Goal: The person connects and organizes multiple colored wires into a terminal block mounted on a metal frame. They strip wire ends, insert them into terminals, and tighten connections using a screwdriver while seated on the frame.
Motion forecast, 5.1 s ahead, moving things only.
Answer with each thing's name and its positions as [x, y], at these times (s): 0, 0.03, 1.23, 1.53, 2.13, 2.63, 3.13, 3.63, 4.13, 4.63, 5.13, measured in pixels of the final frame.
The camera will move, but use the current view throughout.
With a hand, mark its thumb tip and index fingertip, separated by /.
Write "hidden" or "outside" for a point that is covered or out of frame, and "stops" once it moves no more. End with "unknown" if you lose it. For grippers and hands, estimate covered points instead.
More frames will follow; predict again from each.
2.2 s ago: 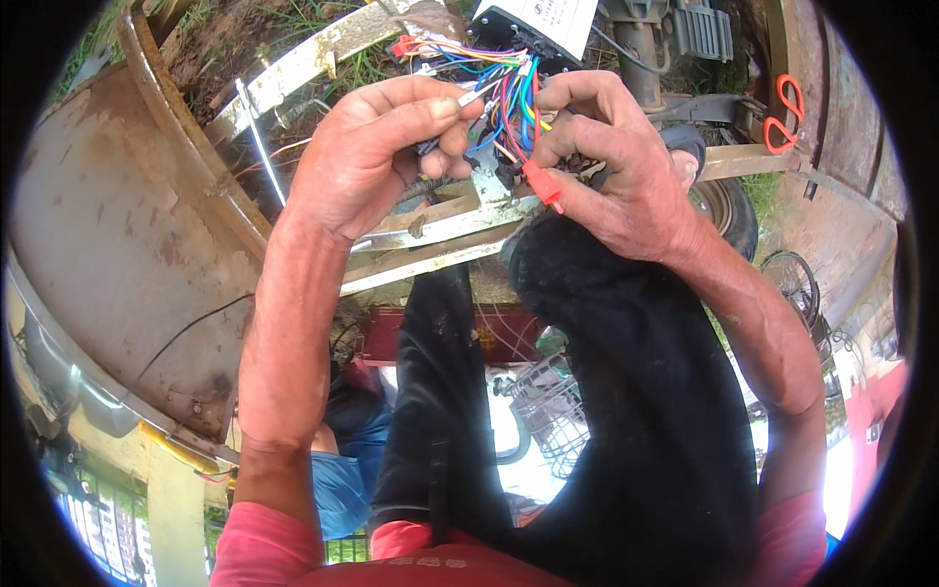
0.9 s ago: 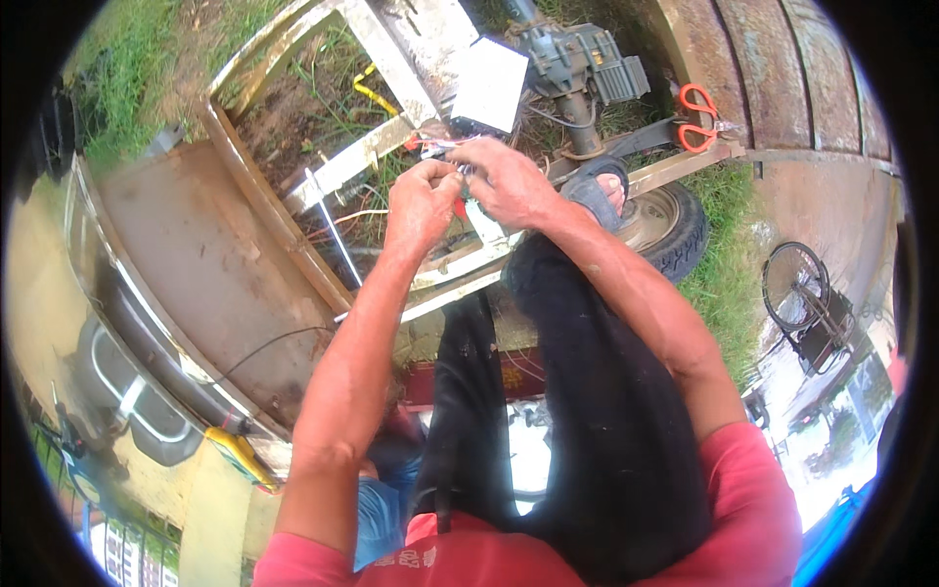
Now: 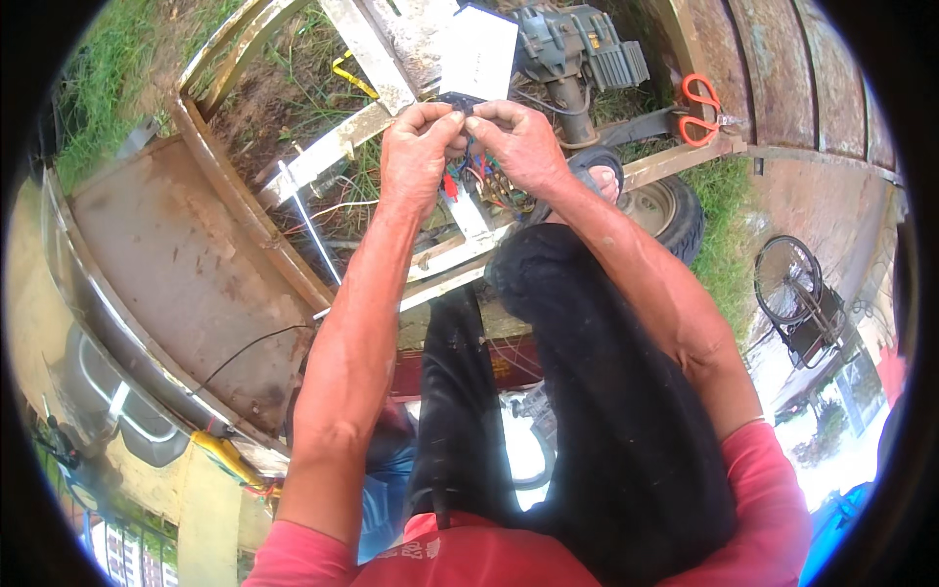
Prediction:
left hand: [458, 117]/[456, 114] [457, 115]/[455, 114] [459, 104]/[454, 102] [471, 98]/[464, 91] [460, 115]/[462, 93] [466, 125]/[453, 101] [463, 124]/[466, 123] [448, 123]/[448, 118] [445, 124]/[446, 117] [452, 126]/[451, 120] [455, 134]/[446, 119]
right hand: [472, 124]/[473, 118] [472, 123]/[472, 117] [463, 120]/[467, 113] [477, 121]/[479, 110] [475, 106]/[473, 102] [468, 119]/[468, 117] [478, 123]/[474, 114] [482, 115]/[474, 104] [483, 106]/[473, 107] [474, 114]/[471, 114] [475, 122]/[476, 120]

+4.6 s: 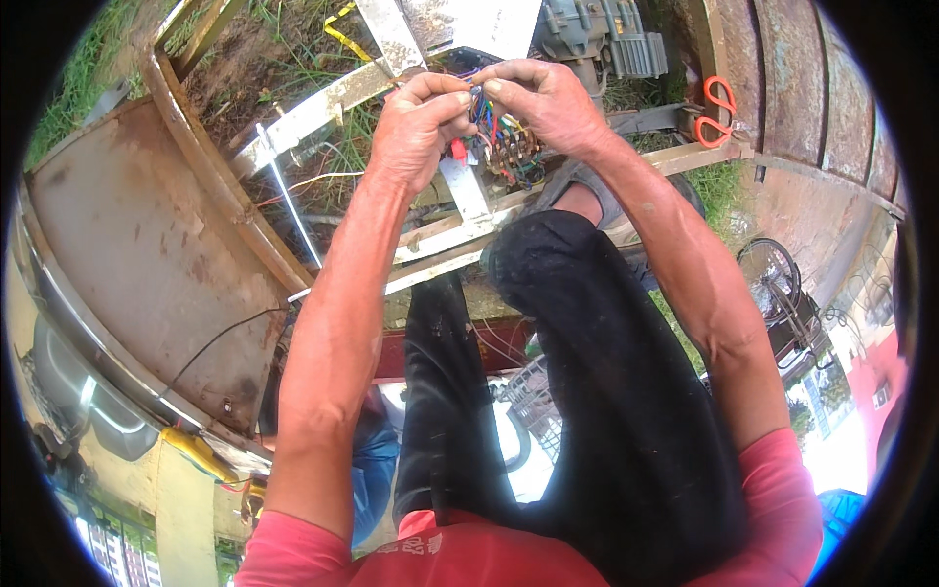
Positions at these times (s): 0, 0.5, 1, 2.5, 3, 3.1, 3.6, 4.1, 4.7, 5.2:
bundle of colored wires: [481, 109] [479, 112] [482, 111] [486, 117] [484, 102] [508, 100] stops
left hand: [463, 94]/[463, 88] [467, 103]/[457, 87] [469, 103]/[461, 91] [473, 103]/[466, 96] [498, 100]/[499, 105] [510, 98]/[509, 98] [498, 97]/[492, 95] [492, 97]/[493, 97] stops
right hand: [491, 84]/[484, 84] [491, 93]/[489, 91] [490, 91]/[485, 87] [494, 103]/[486, 93] [515, 97]/[517, 89] [532, 90]/[528, 89] [522, 74]/[525, 81] [528, 69]/[525, 70] stops

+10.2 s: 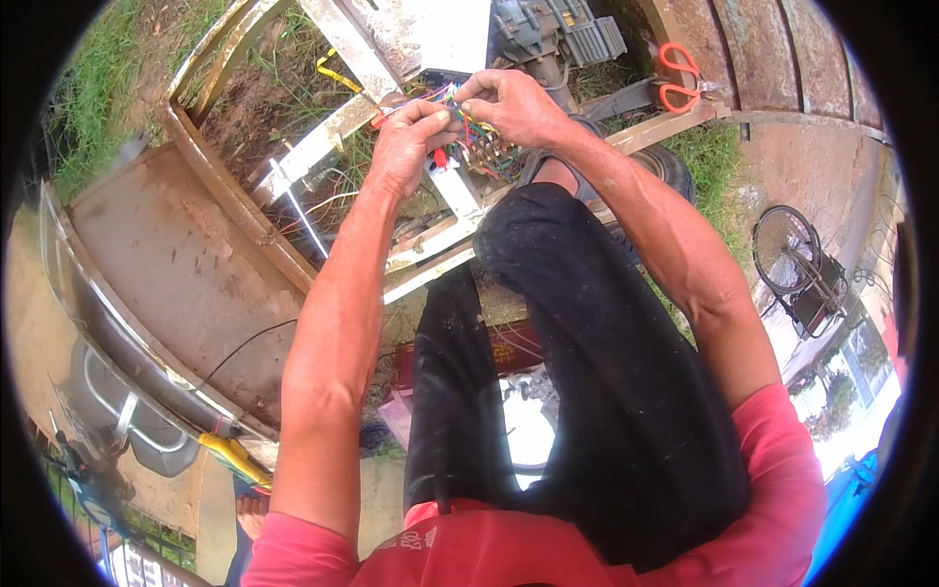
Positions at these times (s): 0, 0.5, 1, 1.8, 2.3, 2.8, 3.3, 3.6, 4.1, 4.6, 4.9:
right hand: [468, 105]/[466, 97] [464, 107]/[465, 99] [466, 109]/[462, 98] [463, 107]/[467, 107] [467, 110]/[468, 105] [466, 103]/[465, 100] [469, 106]/[464, 103] [467, 107]/[465, 104] [465, 109]/[469, 104] [464, 109]/[467, 104] [483, 68]/[485, 71]

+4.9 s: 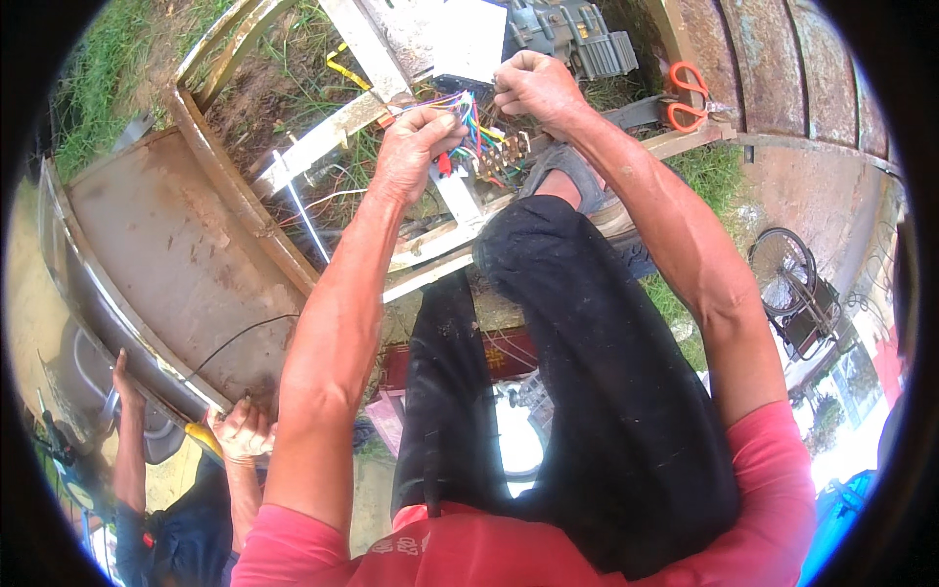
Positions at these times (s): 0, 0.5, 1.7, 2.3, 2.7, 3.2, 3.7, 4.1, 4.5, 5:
bundle of colored wires: [472, 123] [462, 119] [450, 114] [481, 93] [488, 90] [465, 91] [480, 106] [477, 103] [476, 105] [486, 98]
silver controller box: [468, 40] [468, 40] [468, 40] [479, 35] [476, 28] [465, 39] [479, 58] stops
left hand: [449, 116]/[450, 121] [441, 67]/[444, 69] [403, 97]/[403, 93] [405, 128]/[405, 117] [436, 83]/[423, 71] [408, 84]/[414, 77] [466, 107]/[471, 100] [459, 147]/[466, 136] [442, 110]/[452, 109] [464, 116]/[476, 113]
right hand: [495, 75]/[496, 78] [508, 70]/[503, 62] [466, 124]/[483, 106] [498, 96]/[494, 93] [501, 93]/[495, 91] [482, 95]/[493, 97] [476, 92]/[494, 113] [478, 99]/[491, 112] [485, 146]/[491, 108] [489, 138]/[495, 104]

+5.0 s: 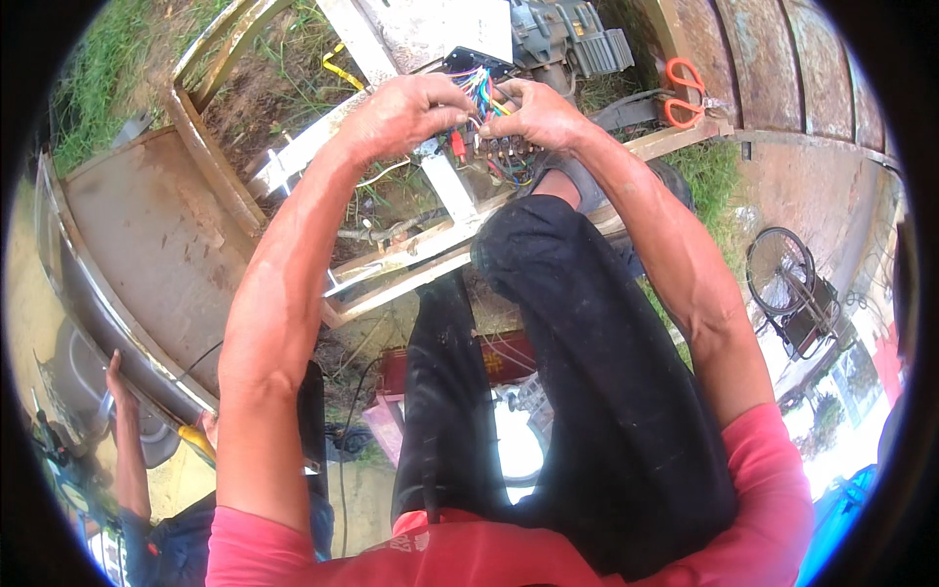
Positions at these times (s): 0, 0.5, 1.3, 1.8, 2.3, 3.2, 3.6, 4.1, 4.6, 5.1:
bundle of colored wires: [481, 92] [477, 95] [468, 101] [467, 101] [454, 100] [443, 102] [443, 101] [442, 105] stops
terminal block with studs: [502, 144] [497, 151] [494, 155] [493, 155] [478, 159] [466, 163] [465, 164] [459, 163] stops
left hand: [459, 109]/[472, 107] [460, 133]/[473, 130] [458, 149]/[465, 142] [458, 150]/[460, 147] [442, 146]/[449, 140] [432, 146]/[434, 144] [431, 143]/[433, 142] [429, 146]/[432, 140] [404, 138]/[403, 129] [384, 132]/[377, 119]
right hand: [485, 133]/[491, 100] [480, 136]/[487, 107] [477, 127]/[485, 126] [479, 134]/[484, 130] [467, 153]/[470, 124] [454, 155]/[464, 124] [451, 153]/[469, 116] [448, 152]/[469, 108] [447, 151]/[473, 103] [449, 152]/[469, 111]

